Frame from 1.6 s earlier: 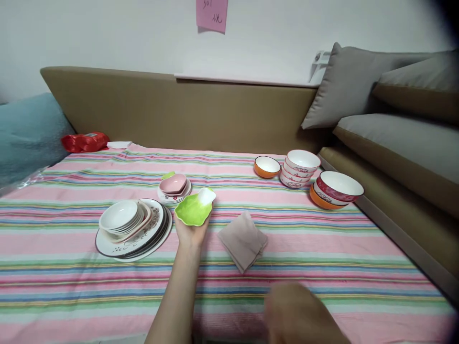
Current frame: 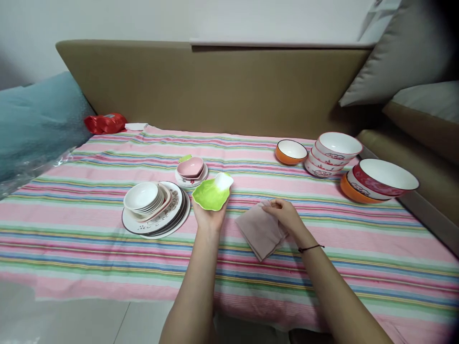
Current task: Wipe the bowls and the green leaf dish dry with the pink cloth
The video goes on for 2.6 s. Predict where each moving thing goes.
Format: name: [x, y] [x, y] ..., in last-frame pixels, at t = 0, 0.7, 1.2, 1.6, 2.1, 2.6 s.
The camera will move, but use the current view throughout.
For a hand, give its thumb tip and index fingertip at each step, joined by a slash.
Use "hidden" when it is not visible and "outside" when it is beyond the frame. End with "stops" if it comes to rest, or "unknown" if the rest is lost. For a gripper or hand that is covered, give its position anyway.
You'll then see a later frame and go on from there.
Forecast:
green leaf dish: [212, 193] [213, 193] [213, 192] [226, 199] [282, 217] [309, 211]
left hand: [198, 188]/[209, 178] [198, 188]/[210, 180] [198, 188]/[210, 180] [216, 188]/[225, 184] [266, 196]/[272, 206] [279, 228]/[274, 231]
right hand: [264, 207]/[270, 209] [261, 209]/[258, 206] [258, 204]/[255, 196] [281, 201]/[279, 198] [297, 206]/[294, 209] [328, 216]/[331, 217]

